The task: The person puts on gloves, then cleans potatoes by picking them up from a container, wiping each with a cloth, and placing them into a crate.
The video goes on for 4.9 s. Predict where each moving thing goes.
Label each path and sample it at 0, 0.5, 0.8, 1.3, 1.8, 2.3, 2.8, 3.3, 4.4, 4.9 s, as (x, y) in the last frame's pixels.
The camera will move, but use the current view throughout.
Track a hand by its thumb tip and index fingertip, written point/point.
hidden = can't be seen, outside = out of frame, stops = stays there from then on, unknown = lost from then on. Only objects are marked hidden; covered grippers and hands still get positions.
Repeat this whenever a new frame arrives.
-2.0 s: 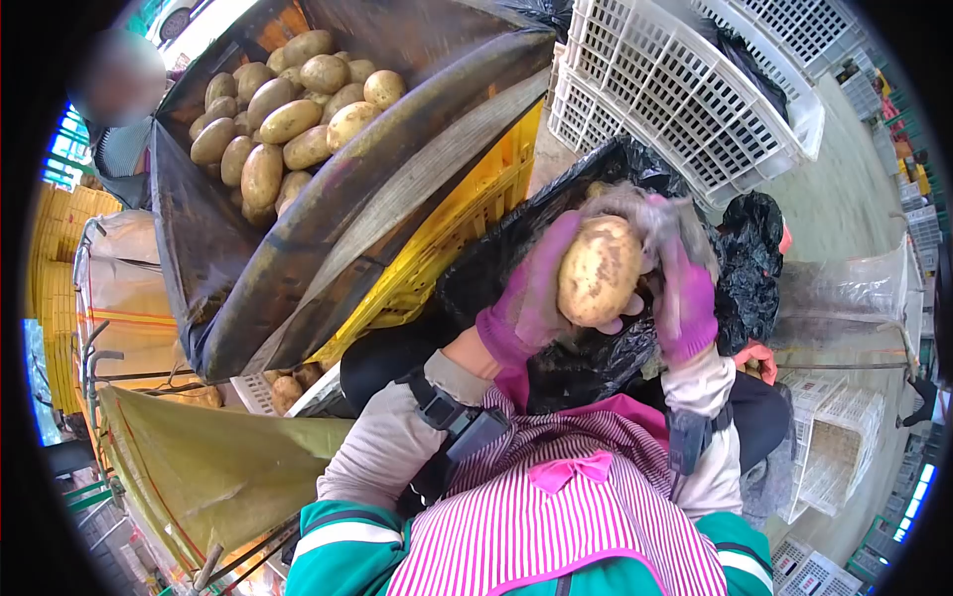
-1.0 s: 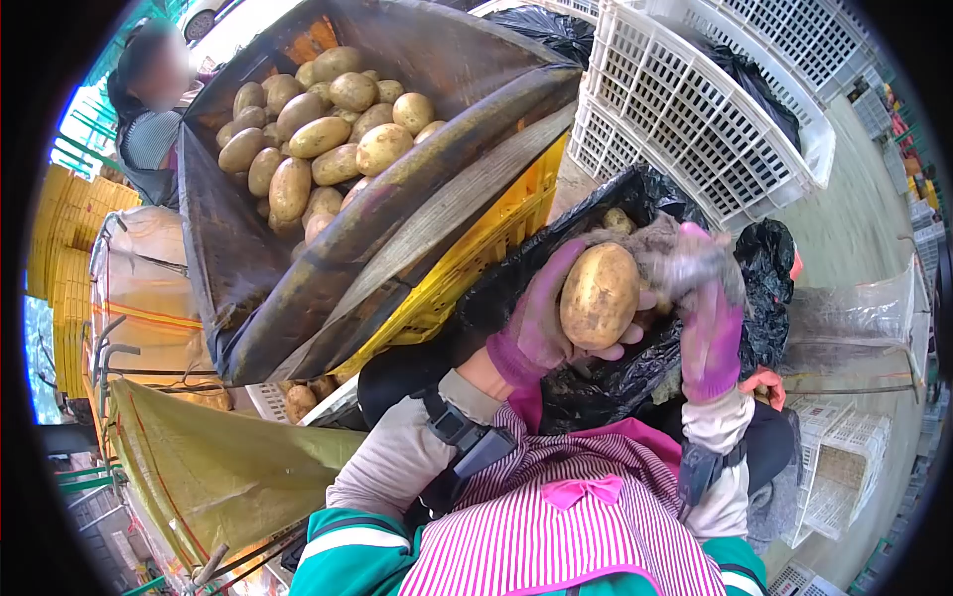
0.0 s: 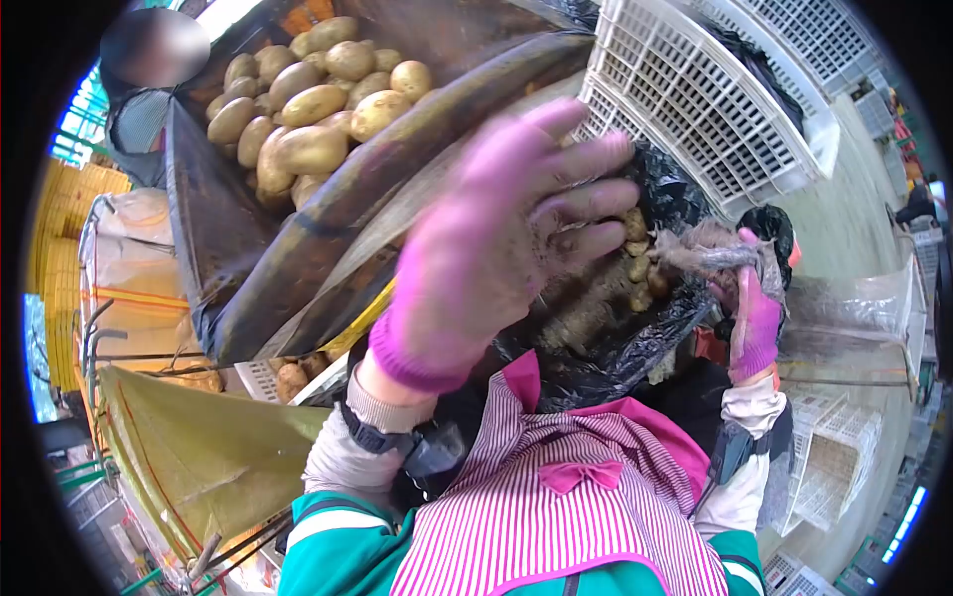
grey wiping cloth: (715, 256) (586, 282) (594, 271) (633, 278) (607, 326) (584, 292) (645, 275) hidden (674, 279) (647, 240)
speckled tan potato: hidden hidden hidden hidden hidden hidden hidden hidden (644, 277) (610, 265)
left hand: (518, 134)/(572, 108) (568, 213)/(613, 222) (588, 270)/(556, 210) (572, 192)/(595, 196) (535, 199)/(544, 203) (579, 199)/(586, 187) (605, 239)/(613, 227) (589, 246)/(598, 232) (660, 288)/(649, 235) (632, 292)/(610, 232)
right hand: (745, 263)/(744, 236) (564, 324)/(577, 270) (560, 313)/(556, 273) (641, 285)/(643, 249) (556, 345)/(561, 316) (578, 323)/(580, 305) (657, 272)/(663, 258) (661, 286)/(674, 259) (682, 277)/(660, 264) (639, 263)/(669, 222)

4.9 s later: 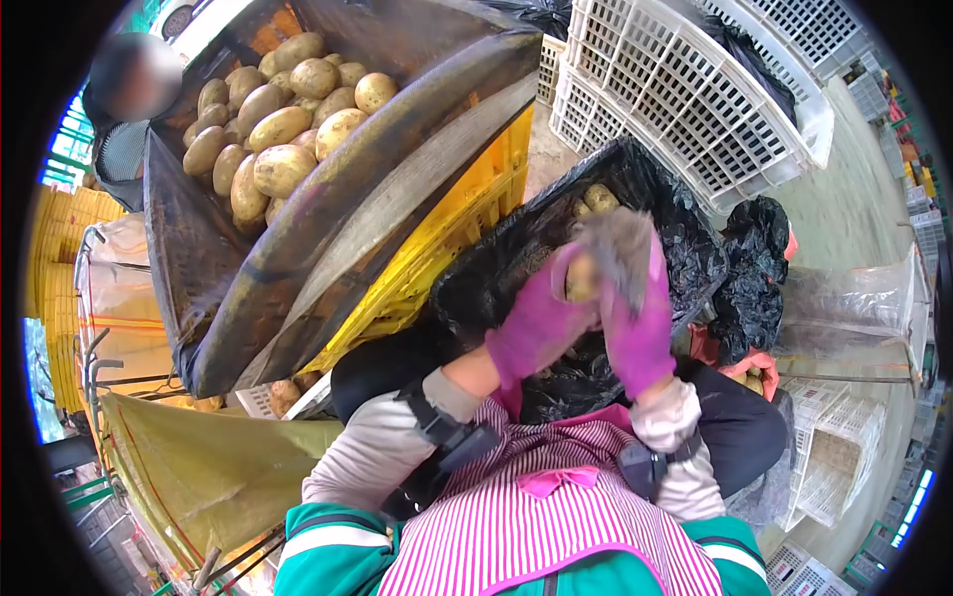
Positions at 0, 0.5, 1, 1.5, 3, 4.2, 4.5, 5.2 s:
grey wiping cloth: (619, 250) (646, 257) (666, 296) (642, 274) (658, 256) (798, 380) (762, 388) (757, 305)
speckled tan potato: (582, 277) (607, 299) (581, 265) (610, 318) (598, 310) (843, 385) (762, 393) hidden
left hand: (607, 305)/(582, 242) (624, 343)/(617, 256) (548, 226)/(582, 217) (606, 313)/(613, 270) (583, 263)/(628, 280) (782, 362)/(799, 347) (763, 368)/(769, 360) (778, 292)/(774, 274)
right hand: (612, 276)/(644, 229) (650, 280)/(641, 251) (667, 290)/(670, 254) (625, 265)/(616, 241) (658, 248)/(642, 269) (851, 399)/(848, 384) (776, 398)/(775, 410) (759, 302)/(763, 268)

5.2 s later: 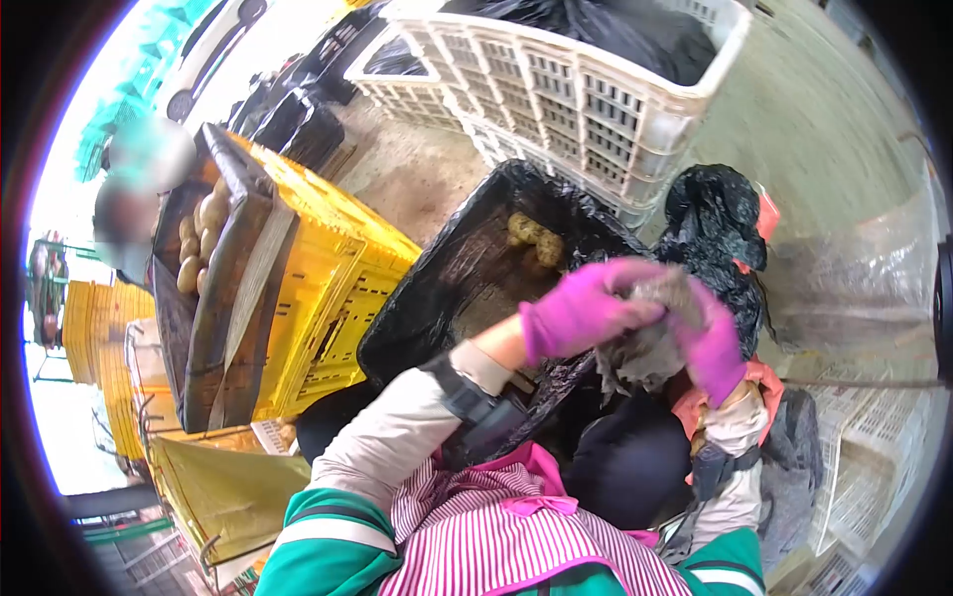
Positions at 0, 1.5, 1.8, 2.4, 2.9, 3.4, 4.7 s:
grey wiping cloth: (649, 331) (373, 367) (360, 452) (333, 409) (362, 420) (339, 456) (307, 458)
large smooth tan potato: hidden (409, 414) (354, 415) (368, 460) (388, 443) (336, 420) (327, 418)
left hand: (659, 312)/(667, 283) (373, 398)/(398, 346) (310, 403)/(363, 378) (333, 449)/(387, 427) (340, 422)/(390, 396) (304, 415)/(338, 381) (299, 405)/(331, 388)
right hand: (664, 322)/(671, 273) (371, 385)/(376, 332) (358, 454)/(353, 408) (353, 453)/(344, 419) (358, 437)/(355, 405) (367, 500)/(348, 476) (317, 494)/(299, 467)

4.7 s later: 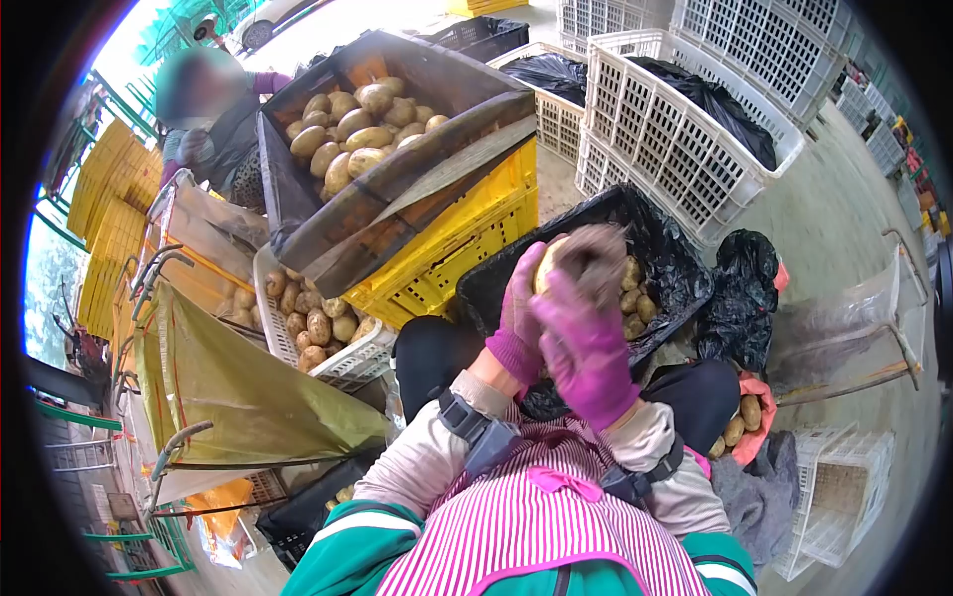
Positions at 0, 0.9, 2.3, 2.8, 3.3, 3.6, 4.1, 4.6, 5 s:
grey wiping cloth: (593, 265) (613, 327) hidden (584, 328) (560, 329) (586, 277) (620, 269) (606, 330) (615, 359)
large smooth tan potato: (552, 270) (584, 315) hidden (561, 251) (523, 276) (539, 259) (568, 281) (580, 264) (593, 288)
left hand: (533, 249)/(574, 244) (566, 275)/(591, 260) (542, 239)/(534, 228) (574, 271)/(569, 259) (494, 255)/(536, 259) (540, 280)/(549, 248) (549, 242)/(589, 254) (556, 239)/(584, 242) (565, 267)/(602, 275)
right hand: (558, 317)/(553, 284) (629, 245)/(616, 235) (589, 280)/(594, 268) (593, 260)/(599, 245) (580, 286)/(587, 255) (523, 318)/(532, 274) (630, 229)/(630, 223) (647, 294)/(654, 257) (671, 299)/(684, 261)

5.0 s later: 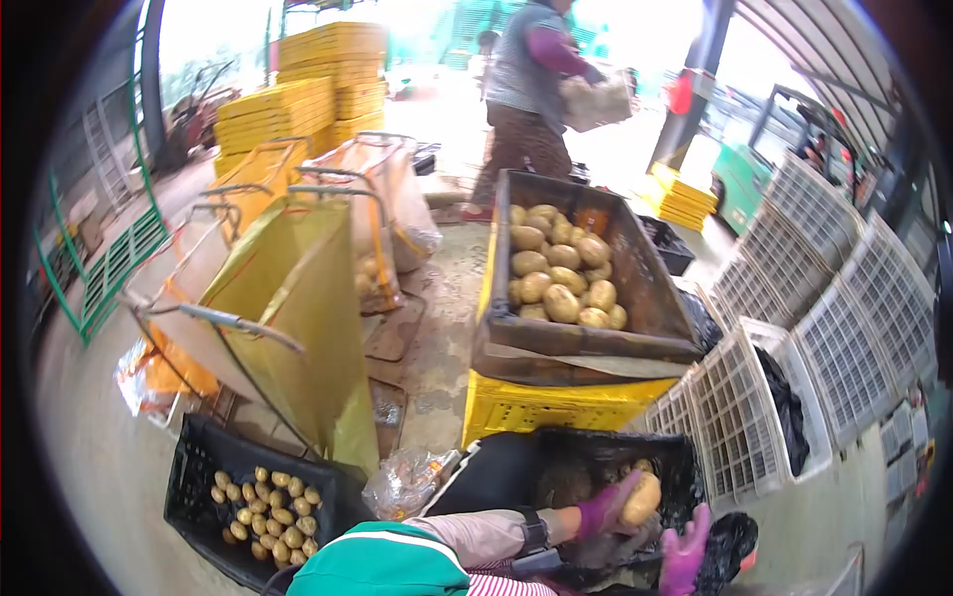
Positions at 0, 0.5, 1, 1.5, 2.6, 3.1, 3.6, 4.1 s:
grey wiping cloth: (622, 548) (641, 490) (671, 512) (659, 511) (647, 468) (674, 512) (674, 495) (649, 493)
large smooth tan potato: (640, 496) (622, 461) (632, 489) (629, 489) (634, 459) (621, 475) stops
left hand: (635, 473)/(650, 492) (611, 431)/(631, 449) (651, 453)/(674, 478) (667, 493)/(662, 473) (645, 450)/(657, 451) (652, 456)/(666, 469) (636, 438)/(662, 461) (638, 457)/(659, 469)
right hand: (686, 528)/(708, 510) (642, 493)/(666, 468) (706, 456)/(706, 444) (692, 470)/(696, 454) (661, 475)/(675, 456) (704, 484)/(710, 463) (680, 484)/(690, 463) (650, 483)/(657, 464)

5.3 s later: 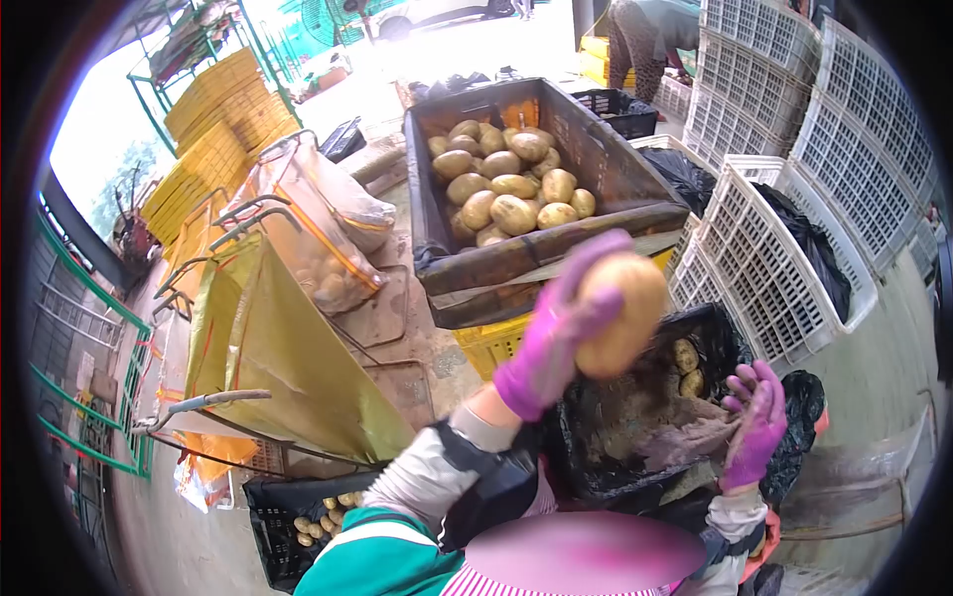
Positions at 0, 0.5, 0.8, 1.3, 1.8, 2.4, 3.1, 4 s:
grey wiping cloth: (689, 438) (745, 394) (666, 331) (642, 343) (636, 366) (672, 449) (671, 399) (690, 408)
large smooth tan potato: (619, 313) (514, 252) (458, 223) stops
long potato with dark spots: hidden hidden hidden hidden (700, 358) (655, 399) hidden (652, 397)
left hand: (614, 287)/(618, 246) (724, 407)/(726, 341) (675, 355)/(676, 347) (631, 351)/(628, 336) (647, 359)/(647, 315) (637, 377)/(679, 375) (666, 416)/(684, 388) (637, 370)/(673, 376)
right hand: (768, 384)/(759, 365) (797, 335)/(780, 309) (734, 321)/(733, 316) (669, 361)/(688, 350) (698, 351)/(700, 342) (676, 460)/(713, 392) (652, 423)/(676, 394) (694, 416)/(711, 389)

